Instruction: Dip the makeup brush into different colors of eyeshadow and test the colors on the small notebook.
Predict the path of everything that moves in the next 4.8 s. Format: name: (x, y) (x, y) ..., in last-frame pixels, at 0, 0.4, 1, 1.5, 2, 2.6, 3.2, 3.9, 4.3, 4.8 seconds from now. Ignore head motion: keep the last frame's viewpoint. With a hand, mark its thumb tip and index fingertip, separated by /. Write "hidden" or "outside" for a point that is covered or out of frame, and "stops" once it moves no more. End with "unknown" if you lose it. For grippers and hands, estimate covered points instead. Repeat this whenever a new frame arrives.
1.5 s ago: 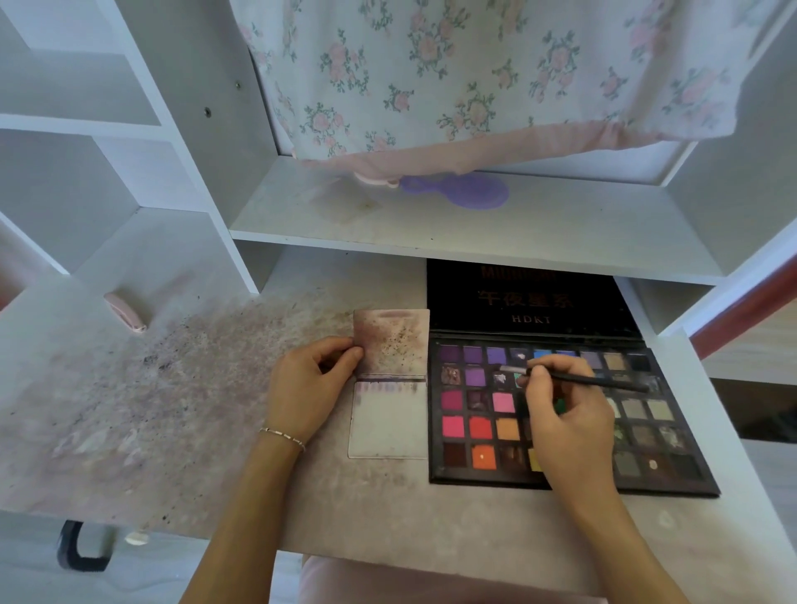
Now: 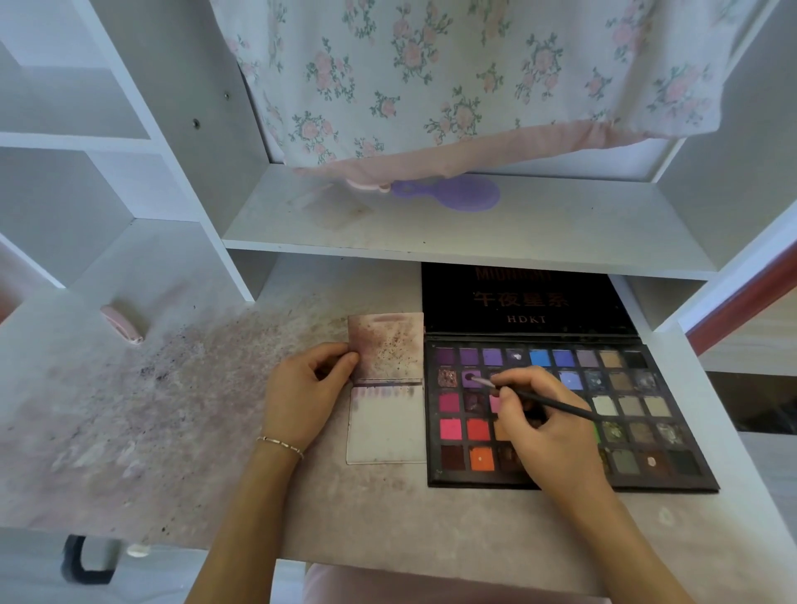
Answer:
black makeup brush: (533, 397) (454, 394) (420, 393) (416, 390) (416, 392) (417, 391) (417, 390) (539, 386) (561, 398) (560, 393)
right hand: (497, 388)/(489, 383) (424, 388)/(414, 385) (398, 390)/(393, 394) (395, 387)/(392, 392) (396, 389)/(393, 395) (396, 389)/(393, 394) (395, 386)/(392, 392) (499, 369)/(488, 362) (523, 389)/(517, 383) (520, 384)/(513, 378)

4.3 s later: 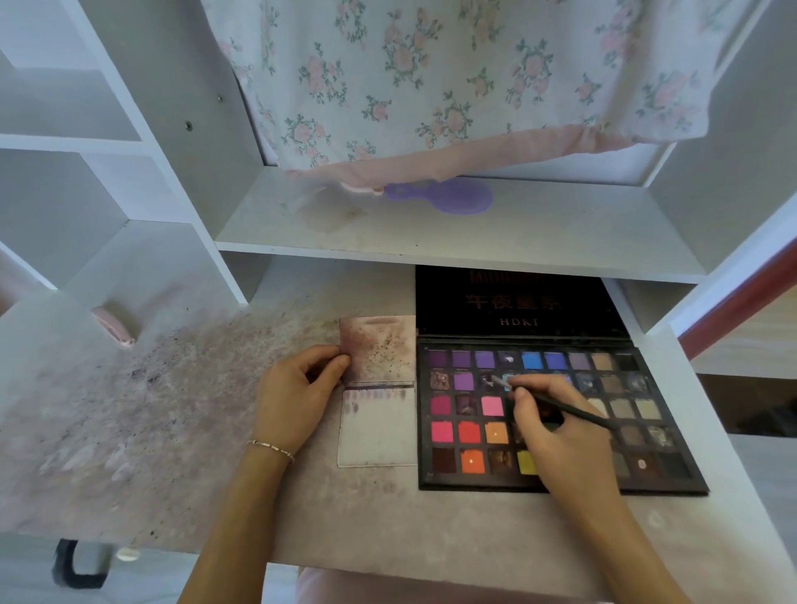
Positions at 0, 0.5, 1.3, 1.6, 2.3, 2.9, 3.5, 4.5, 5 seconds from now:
black makeup brush: (552, 401) (551, 395) (569, 393) (480, 397) (416, 397) (413, 400) (410, 403) (581, 410) (565, 412)
right hand: (514, 391)/(508, 385) (512, 387)/(504, 381) (523, 383)/(522, 380) (446, 393)/(443, 396) (390, 398)/(384, 401) (389, 401)/(384, 405) (388, 404)/(382, 405) (545, 393)/(545, 384) (533, 400)/(530, 394)

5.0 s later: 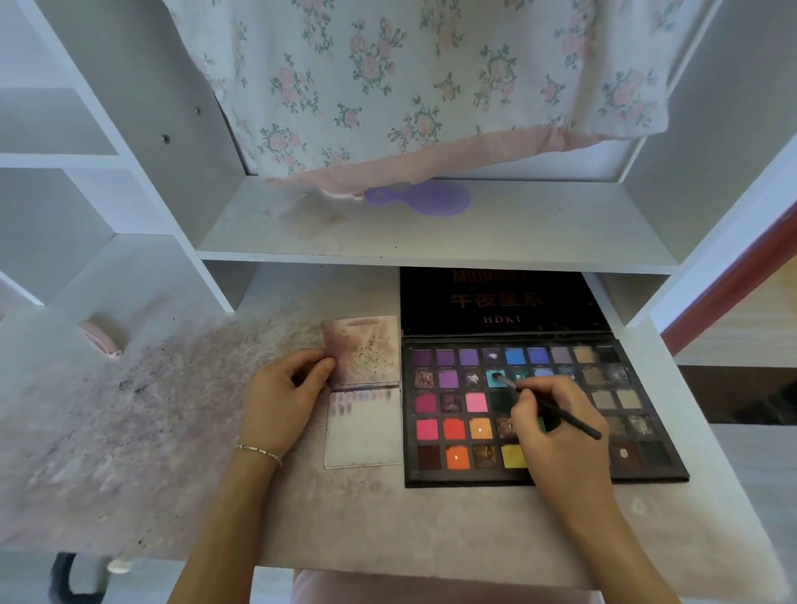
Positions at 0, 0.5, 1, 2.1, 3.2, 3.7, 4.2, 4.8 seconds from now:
black makeup brush: (547, 405) (551, 408) (468, 406) (403, 399) (403, 399) (435, 390) (581, 399) (576, 403)
right hand: (515, 395)/(511, 388) (521, 398)/(515, 393) (435, 402)/(432, 399) (379, 399)/(372, 399) (379, 400)/(372, 400) (408, 385)/(395, 372) (539, 383)/(539, 375) (541, 395)/(535, 380)

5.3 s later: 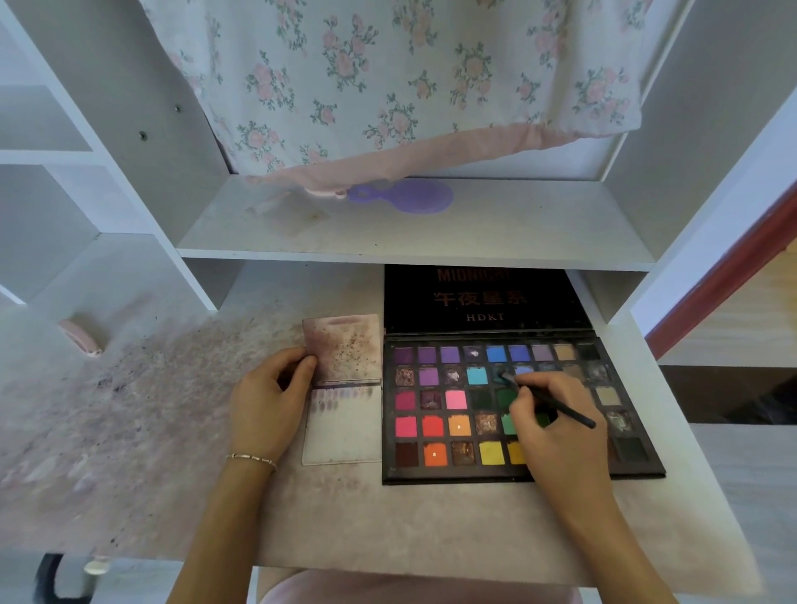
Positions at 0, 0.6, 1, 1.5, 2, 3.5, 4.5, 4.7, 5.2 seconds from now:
black makeup brush: (547, 400) (546, 398) (515, 401) (390, 399) (385, 404) (385, 400) (590, 401) (581, 396) (572, 396)
right hand: (519, 393)/(511, 380) (518, 392)/(511, 381) (479, 393)/(475, 384) (368, 401)/(358, 398) (363, 409)/(354, 405) (366, 404)/(353, 397) (554, 383)/(548, 374) (550, 382)/(542, 372) (543, 386)/(533, 379)

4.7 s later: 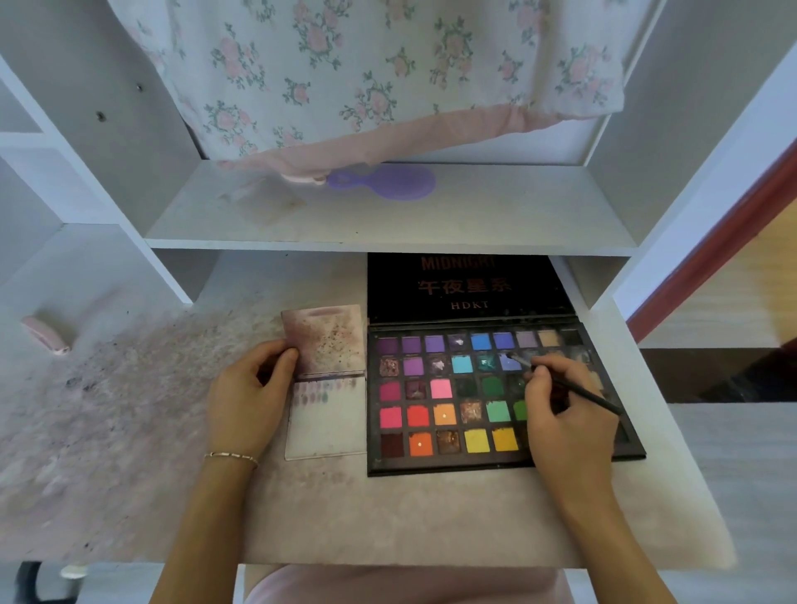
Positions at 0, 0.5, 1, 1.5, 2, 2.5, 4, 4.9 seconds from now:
black makeup brush: (564, 382) (556, 382) (566, 388) (431, 382) (383, 383) (381, 385) (412, 377) (586, 374)
right hand: (535, 369)/(527, 359) (527, 373)/(517, 366) (528, 374)/(520, 368) (400, 381)/(394, 384) (359, 386)/(348, 384) (358, 387)/(348, 384) (387, 373)/(371, 358) (558, 365)/(551, 360)

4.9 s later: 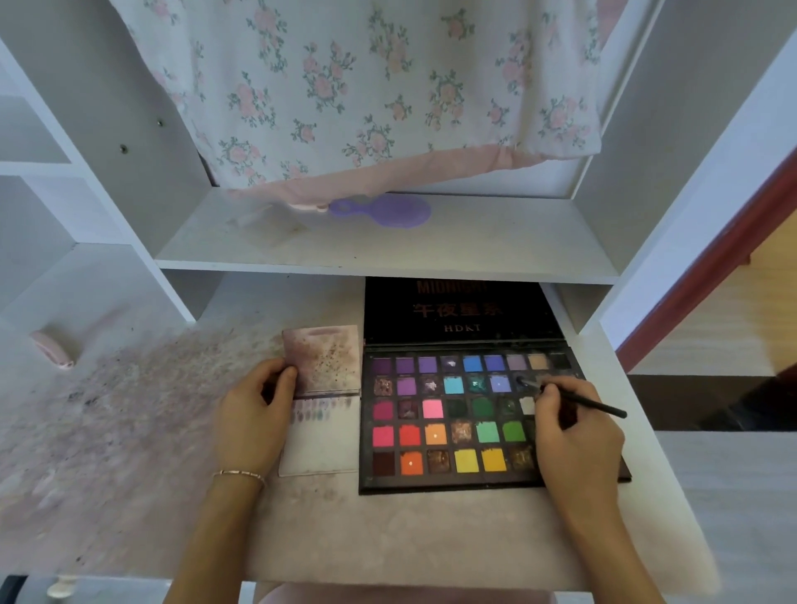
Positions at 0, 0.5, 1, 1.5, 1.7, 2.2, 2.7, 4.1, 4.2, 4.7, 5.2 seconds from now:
black makeup brush: (572, 396) (570, 399) (498, 403) (381, 402) (379, 402) (380, 403) (381, 403) (550, 402) (571, 403) (590, 406) (587, 406)
right hand: (546, 387)/(538, 382) (546, 389)/(540, 384) (465, 396)/(459, 393) (358, 401)/(351, 405) (356, 402)/(350, 406) (356, 405)/(352, 407) (357, 406)/(352, 405) (519, 383)/(513, 378) (540, 382)/(534, 374) (564, 388)/(559, 383) (563, 389)/(559, 388)

